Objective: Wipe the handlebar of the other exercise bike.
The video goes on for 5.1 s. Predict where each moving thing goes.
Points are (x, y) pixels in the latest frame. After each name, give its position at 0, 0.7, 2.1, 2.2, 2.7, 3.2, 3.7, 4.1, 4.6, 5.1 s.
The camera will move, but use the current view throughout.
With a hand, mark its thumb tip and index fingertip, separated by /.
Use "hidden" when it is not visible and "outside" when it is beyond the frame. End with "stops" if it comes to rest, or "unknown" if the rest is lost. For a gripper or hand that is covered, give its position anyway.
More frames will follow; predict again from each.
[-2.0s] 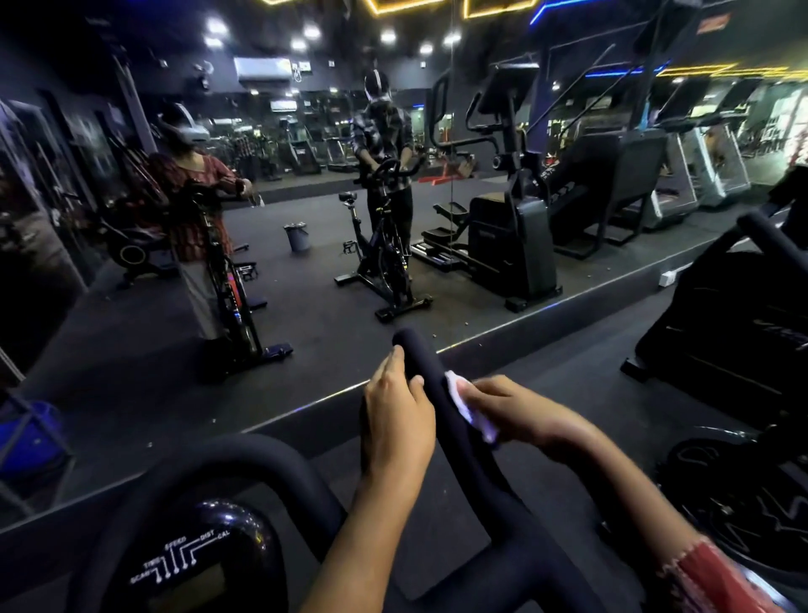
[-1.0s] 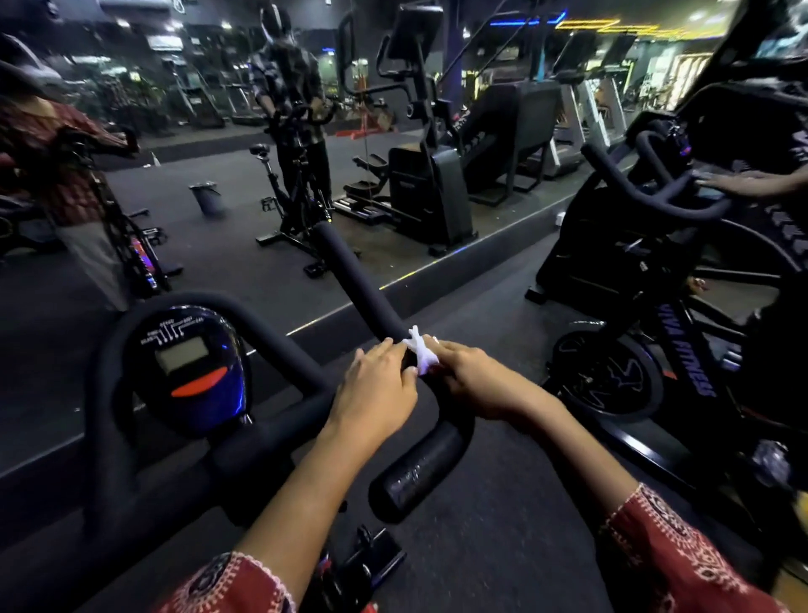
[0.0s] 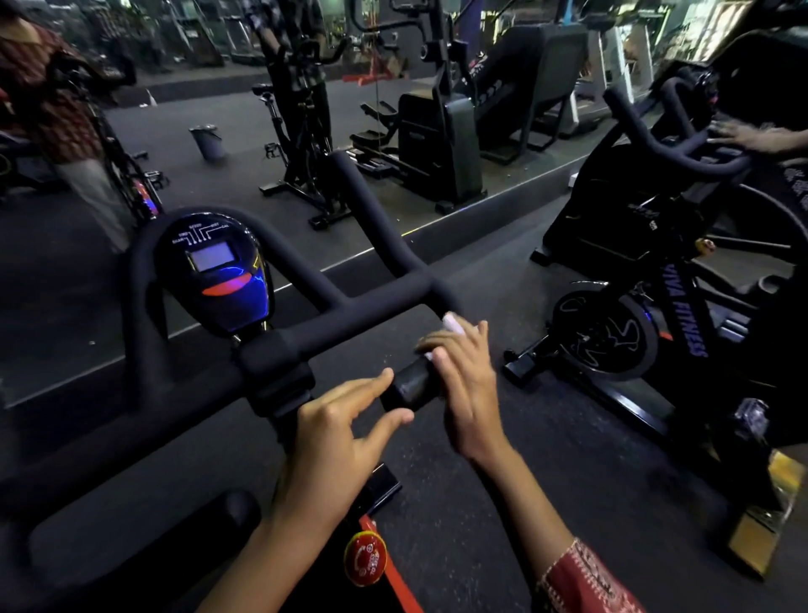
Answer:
white cleaning wipe: (449, 329) (430, 354) (443, 355) (426, 380) (419, 384) (430, 377) (448, 261) (437, 286) (421, 269) (429, 342)
left hand: (412, 419)/(394, 378) (404, 416)/(388, 377) (406, 398)/(410, 374) (412, 399)/(413, 374) (409, 402)/(408, 377) (408, 403)/(403, 380) (413, 295)/(400, 262) (409, 294)/(410, 258) (408, 292)/(411, 256) (401, 321)/(399, 306)
right hand: (437, 342)/(414, 348) (449, 350)/(430, 326) (446, 362)/(428, 330) (415, 400)/(408, 354) (433, 359)/(412, 356) (434, 354)/(416, 353) (440, 241)/(430, 225) (436, 289)/(436, 286) (418, 264)/(419, 270) (411, 351)/(398, 360)

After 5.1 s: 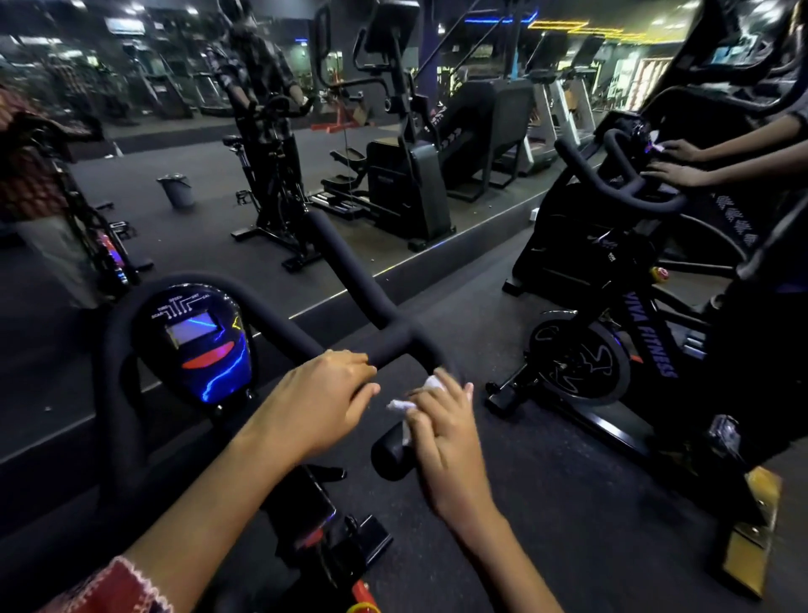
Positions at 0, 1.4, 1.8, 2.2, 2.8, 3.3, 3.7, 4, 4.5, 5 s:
white cleaning wipe: (417, 398) outside outside (6, 597) (117, 521) (173, 482) (308, 394) (303, 363) (363, 353) (382, 341)
left hand: (387, 381)/(384, 363) outside outside outside outside/(55, 538) (125, 558)/(124, 487) (242, 488)/(244, 432) (300, 430)/(291, 391) (340, 405)/(325, 357) (352, 387)/(332, 355)
right hand: (399, 410)/(386, 418) outside outside outside/(15, 538) (177, 504)/(109, 494) (223, 480)/(163, 465) (359, 382)/(301, 379) (332, 387)/(291, 364) (369, 356)/(351, 335) (405, 347)/(373, 342)

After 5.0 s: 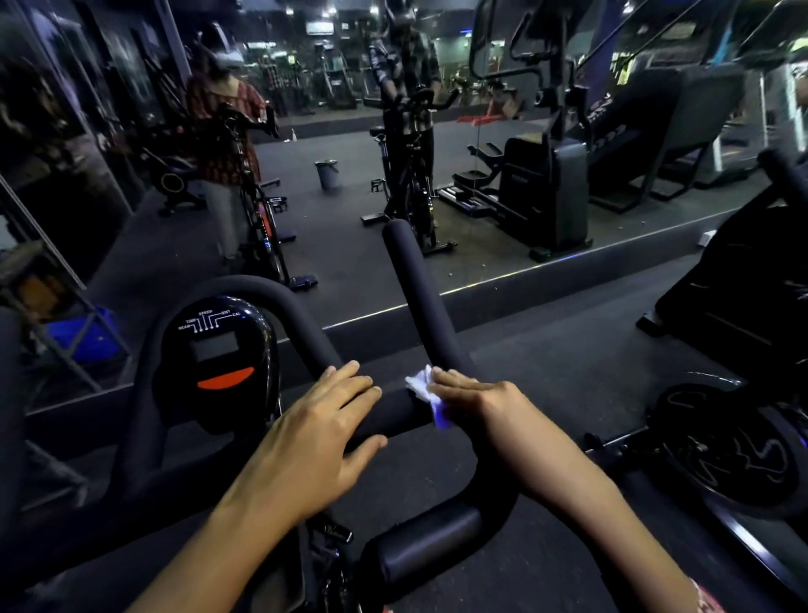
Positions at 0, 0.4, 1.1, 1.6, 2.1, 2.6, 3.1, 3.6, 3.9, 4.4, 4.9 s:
white cleaning wipe: (428, 393) (437, 359) (394, 239) (392, 226) (405, 232) (453, 347) (466, 503) (381, 549) (470, 510) (421, 529) (91, 459)
left hand: (380, 439)/(371, 393) (379, 440)/(372, 393) (381, 262)/(363, 249) (383, 235)/(398, 247) (399, 247)/(394, 245) (450, 382)/(460, 368) (438, 546)/(442, 511) outside/(366, 538) (388, 610)/(377, 542) (343, 578)/(347, 536) (63, 549)/(51, 496)
right hand: (456, 406)/(416, 393) (442, 388)/(424, 381) (410, 281)/(391, 254) (403, 265)/(378, 241) (403, 252)/(394, 228) (452, 375)/(446, 366) (453, 540)/(443, 503) (394, 565)/(379, 515) (458, 542)/(451, 483) (409, 571)/(401, 513) (106, 482)/(112, 432)

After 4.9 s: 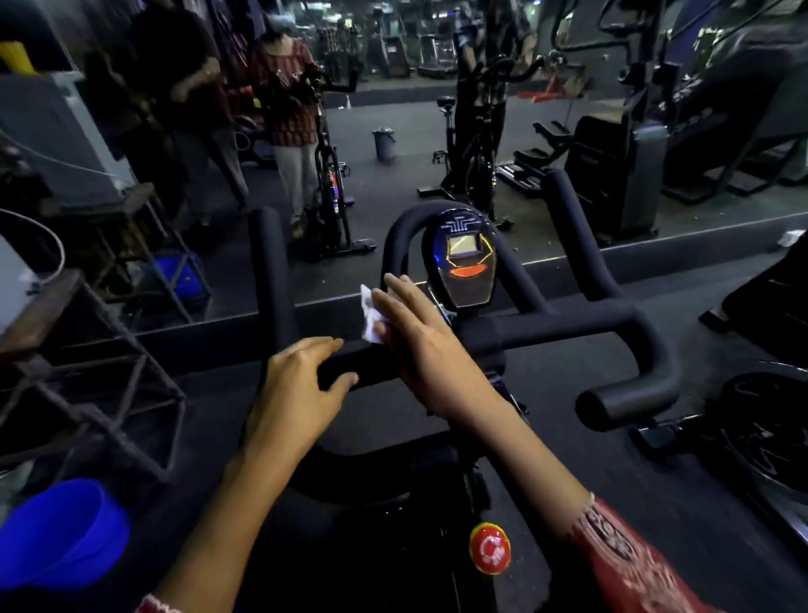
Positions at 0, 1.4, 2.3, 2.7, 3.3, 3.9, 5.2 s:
white cleaning wipe: (372, 316) (535, 331) (485, 195) (450, 205) (459, 201) hidden (535, 298)
left hand: (349, 375)/(337, 341) (494, 359)/(497, 330) (450, 176)/(451, 168) (431, 223)/(433, 192) (435, 212)/(431, 192) (491, 211)/(492, 203) (504, 341)/(498, 313)
right hand: (387, 331)/(381, 301) (601, 329)/(536, 311) (488, 218)/(483, 189) (486, 233)/(460, 219) (487, 233)/(458, 217) (489, 247)/(466, 205) (557, 330)/(514, 287)

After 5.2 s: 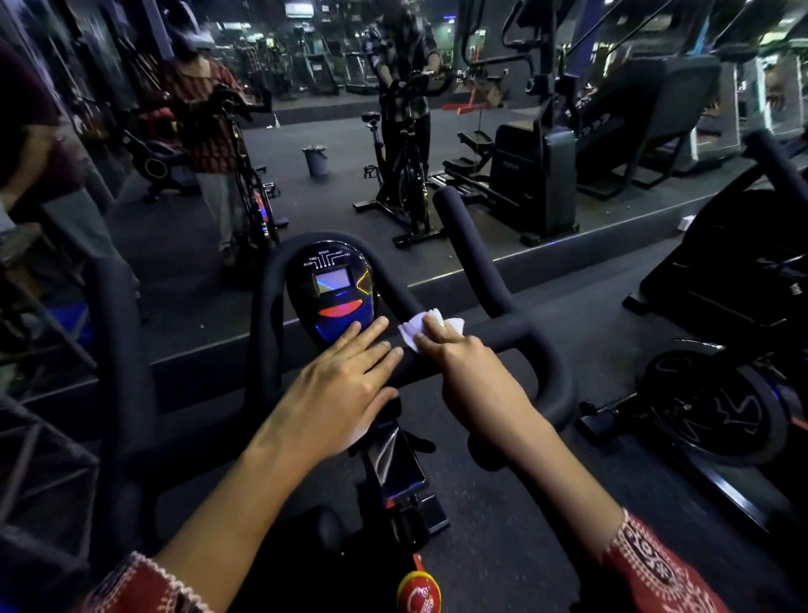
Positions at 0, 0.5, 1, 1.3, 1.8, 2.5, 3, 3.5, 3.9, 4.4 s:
white cleaning wipe: (427, 329) (274, 270) (289, 241) (291, 206) (268, 264) (252, 350) (266, 367) (291, 389) (320, 398) (343, 288)
left hand: (393, 383)/(390, 349) (266, 361)/(260, 331) (256, 329)/(255, 328) (281, 329)/(275, 300) (262, 401)/(253, 345) (230, 442)/(224, 392) (197, 474)/(189, 412) (229, 460)/(209, 397) (284, 426)/(270, 383) (307, 314)/(280, 270)
right hand: (451, 361)/(405, 318) (295, 301)/(267, 274) (262, 283)/(279, 314) (275, 239)/(275, 231) (254, 305)/(253, 305) (252, 412)/(247, 384) (269, 434)/(254, 412) (344, 442)/(277, 405) (359, 436)/(298, 395) (333, 342)/(330, 284)

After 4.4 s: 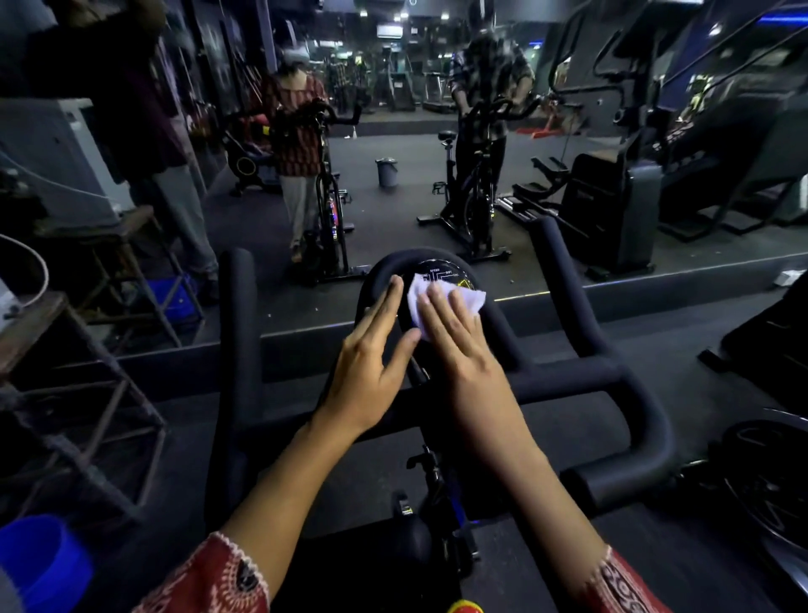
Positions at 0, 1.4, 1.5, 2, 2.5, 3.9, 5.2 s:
white cleaning wipe: (444, 305) (425, 285) (431, 323) (429, 328) (457, 292) (446, 336) (440, 339)
left hand: (413, 326)/(389, 279) (374, 334)/(362, 288) (375, 334)/(363, 289) (378, 328)/(365, 292) (421, 317)/(390, 275) (405, 325)/(389, 280) (382, 333)/(368, 299)
right hand: (427, 355)/(433, 299) (422, 336)/(400, 298) (434, 383)/(404, 330) (429, 383)/(399, 325) (449, 314)/(462, 268) (446, 388)/(442, 309) (430, 385)/(405, 334)

